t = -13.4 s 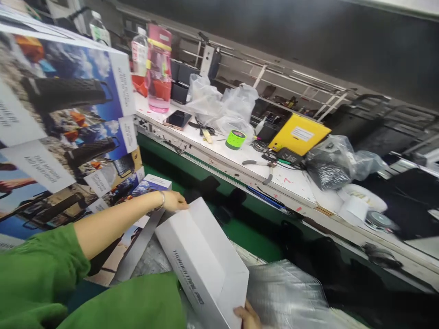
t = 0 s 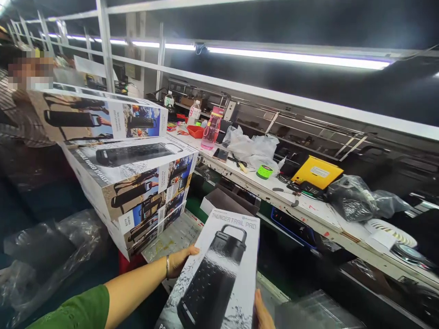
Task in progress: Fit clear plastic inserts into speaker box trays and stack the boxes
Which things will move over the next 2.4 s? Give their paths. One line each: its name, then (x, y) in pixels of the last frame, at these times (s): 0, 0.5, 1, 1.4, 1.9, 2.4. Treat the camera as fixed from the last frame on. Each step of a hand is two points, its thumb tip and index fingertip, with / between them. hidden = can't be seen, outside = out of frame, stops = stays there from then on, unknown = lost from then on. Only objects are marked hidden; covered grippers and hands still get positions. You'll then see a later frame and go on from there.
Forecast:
printed speaker box lid: (216, 274) (158, 273) (163, 259) (170, 240) (171, 232) (171, 232)
white cardboard box tray: hidden (219, 300) (247, 303) (237, 284) (238, 280) (259, 267)
left hand: (199, 249)/(205, 257) (175, 260)/(170, 229) (180, 254)/(184, 223) (193, 236)/(192, 217) (217, 318)/(222, 313) outside
right hand: (241, 287)/(237, 280) (190, 293)/(202, 278) outside/(269, 315) (217, 297)/(226, 280) outside outside

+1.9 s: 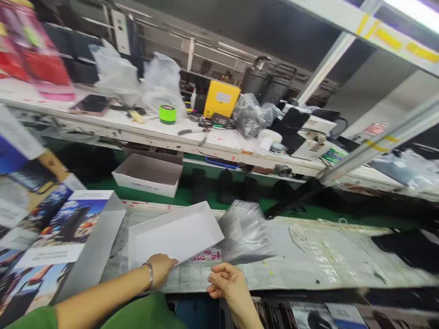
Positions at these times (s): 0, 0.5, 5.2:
white cardboard box tray: (175, 238) (94, 170) (94, 170)
left hand: (167, 277)/(174, 265) (267, 258)/(258, 251) unknown
right hand: (212, 273)/(215, 272) (266, 251)/(274, 248) unknown

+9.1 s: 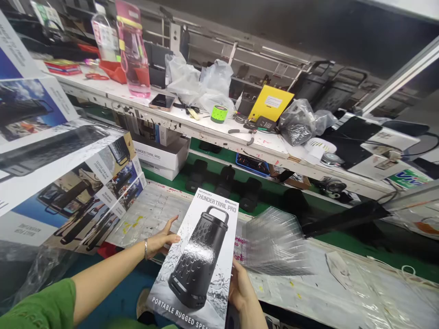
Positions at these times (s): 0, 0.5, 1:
printed speaker box lid: (199, 258) (198, 249) (163, 242)

